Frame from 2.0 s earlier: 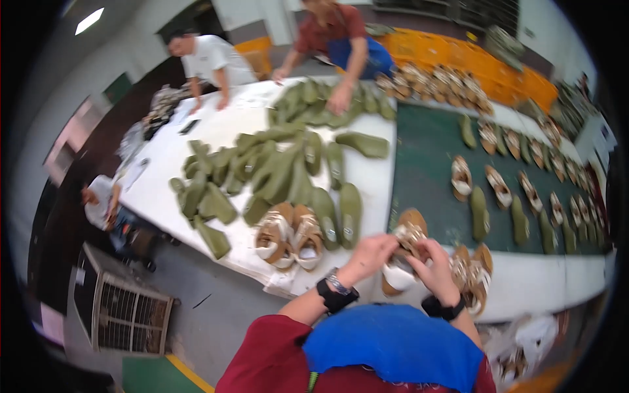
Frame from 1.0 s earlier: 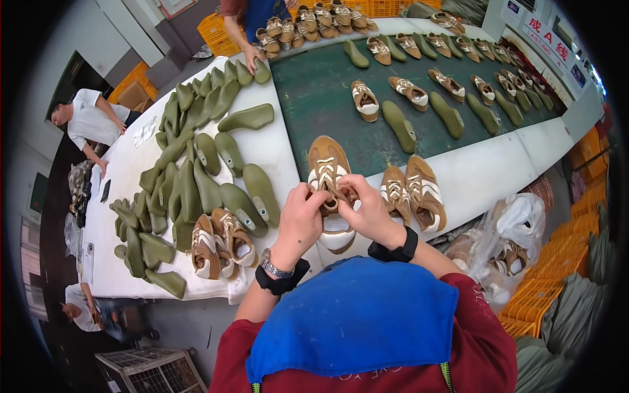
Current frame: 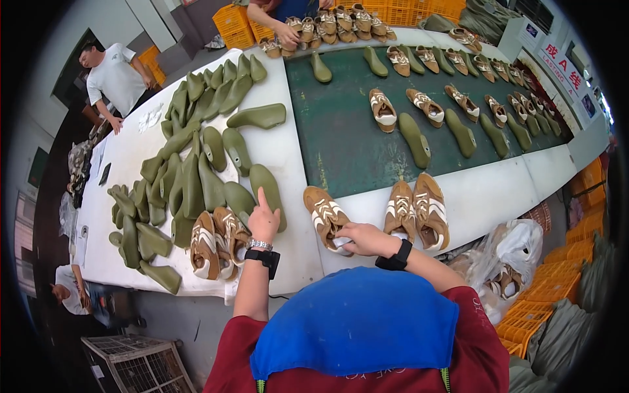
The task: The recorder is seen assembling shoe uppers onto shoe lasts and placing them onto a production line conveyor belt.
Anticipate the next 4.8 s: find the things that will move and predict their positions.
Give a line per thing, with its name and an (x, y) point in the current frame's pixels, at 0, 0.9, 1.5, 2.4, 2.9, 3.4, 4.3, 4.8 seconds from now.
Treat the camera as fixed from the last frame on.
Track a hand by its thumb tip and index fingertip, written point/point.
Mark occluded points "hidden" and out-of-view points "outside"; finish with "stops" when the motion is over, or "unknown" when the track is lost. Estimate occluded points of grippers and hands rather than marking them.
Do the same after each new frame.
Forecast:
brown and white shoe upper: (328, 220) (327, 221) (318, 199) (319, 120) (319, 120) hidden hidden hidden
green shoe last: (267, 195) (351, 158) (357, 164) (357, 164) (357, 164) hidden hidden hidden
left hand: (279, 213)/(262, 194) (331, 245)/(318, 215) (310, 217)/(303, 199) (321, 230)/(320, 217) (364, 255)/(375, 235) (397, 272)/(408, 256) unknown
right hand: (345, 247)/(339, 238) (348, 164)/(361, 154) (333, 225)/(331, 215) (349, 144)/(342, 140) (422, 236)/(428, 220) (463, 321)/(469, 311) outside unknown

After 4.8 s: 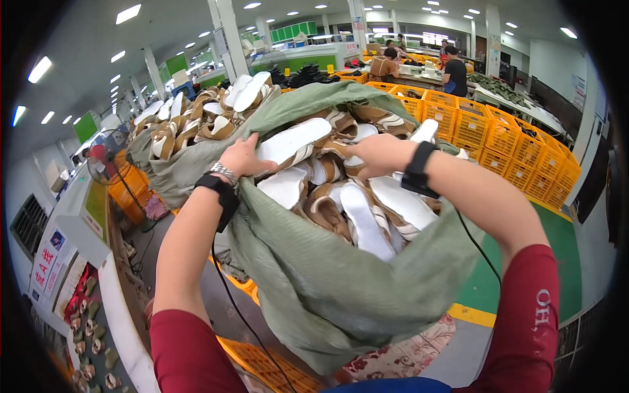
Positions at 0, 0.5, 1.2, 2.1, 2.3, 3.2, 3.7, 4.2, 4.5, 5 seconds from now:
bunch of brown and white shoe uppers: hidden hidden hidden (317, 179) (282, 178) (282, 179) (314, 181) (353, 129) (421, 108) (414, 38)
left hand: (271, 160)/(251, 133) (233, 147)/(230, 120) (215, 151)/(219, 121) (208, 159)/(212, 132) (210, 157)/(212, 130) (210, 166)/(214, 139) (221, 181)/(226, 156) (231, 209)/(228, 179) (288, 245)/(266, 192) outside
right hand: (363, 179)/(349, 153) (308, 145)/(270, 116) (294, 145)/(266, 118) (301, 143)/(285, 144) (268, 154)/(235, 150) (269, 158)/(255, 154) (307, 149)/(286, 142) (351, 84)/(344, 88) (466, 80)/(441, 72) (436, 35)/(434, 14)

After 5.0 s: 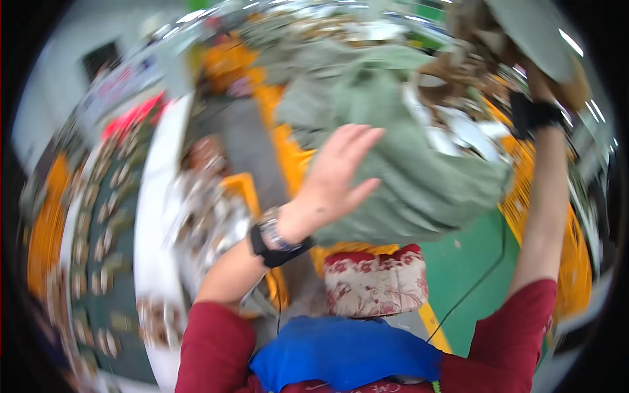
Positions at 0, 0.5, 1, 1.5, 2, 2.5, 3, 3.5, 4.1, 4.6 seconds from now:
bunch of brown and white shoe uppers: (506, 49) (168, 266) (170, 358) (152, 348) (122, 278) (148, 272) stops
brown and white shoe upper: hidden hidden hidden hidden (127, 346) (127, 346) (127, 346) (119, 343) (126, 383) (133, 361)
brown and white shoe upper: hidden hidden hidden hidden (174, 385) (174, 385) outside outside outside outside
left hand: (372, 182)/(381, 132) (128, 364)/(75, 357) outside (161, 369)/(157, 380) (167, 359)/(156, 366) (169, 359)/(160, 365) (193, 392)/(179, 392) (189, 384)/(173, 386) outside outside
right hand: (515, 50)/(519, 39) (170, 270)/(161, 261) (148, 348)/(152, 341) (130, 332)/(137, 336) (128, 284)/(130, 284) (152, 305)/(137, 285) (148, 339)/(137, 319) (136, 334)/(136, 331) (149, 372)/(134, 367) (148, 347)/(142, 338)

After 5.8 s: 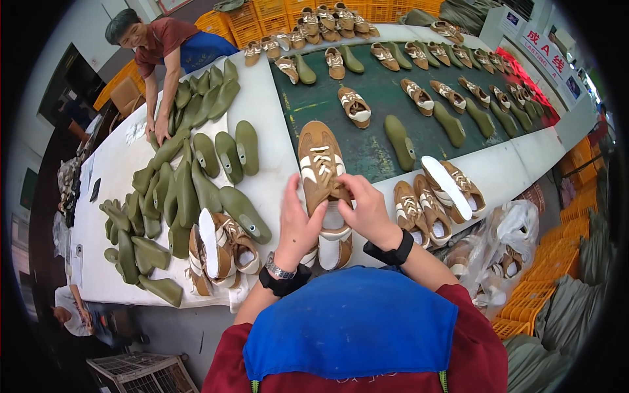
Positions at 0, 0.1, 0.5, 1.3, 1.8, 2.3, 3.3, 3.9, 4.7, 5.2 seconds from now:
green shoe last: (247, 147) (247, 147) (247, 147) (247, 147) (247, 147) (247, 147) (249, 142) (358, 149) (367, 152) (367, 152)
brown and white shoe upper: (322, 177) (322, 175) (324, 179) (329, 179) (326, 141) (311, 133) (316, 112) stops
brown and white shoe upper: (335, 249) (335, 249) (335, 249) (335, 249) (335, 249) (335, 249) (335, 249) (335, 249) (306, 200) (321, 198)
left hand: (317, 202)/(299, 174) (313, 198)/(304, 176) (300, 190)/(291, 171) (308, 195)/(318, 185) (302, 218)/(298, 200) (308, 250)/(296, 232) (309, 252)/(297, 232) (310, 262)/(292, 230) (283, 187)/(301, 174) (308, 201)/(305, 189)
right hand: (339, 200)/(338, 180) (340, 201)/(333, 183) (341, 206)/(326, 198) (350, 189)/(353, 172) (334, 157)/(331, 148) (322, 152)/(319, 147) (253, 156)/(253, 141) (364, 167)/(356, 151) (321, 214)/(317, 177) (334, 204)/(323, 183)

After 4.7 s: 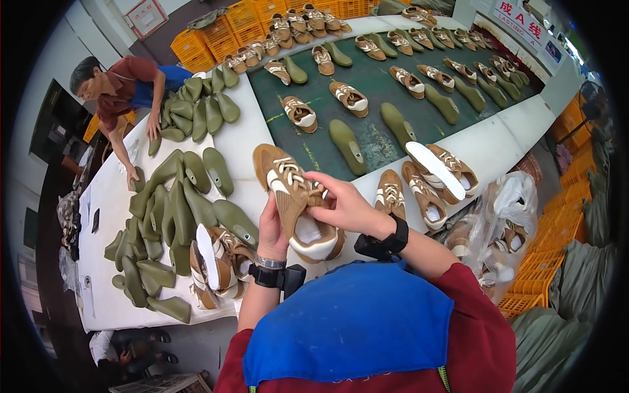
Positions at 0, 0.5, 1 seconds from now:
brown and white shoe upper: (295, 201) (310, 198) (312, 196)
left hand: (272, 191)/(289, 176) (298, 202)/(294, 190) (287, 196)/(277, 181)
right hand: (312, 214)/(304, 177) (325, 202)/(310, 182) (326, 219)/(316, 217)

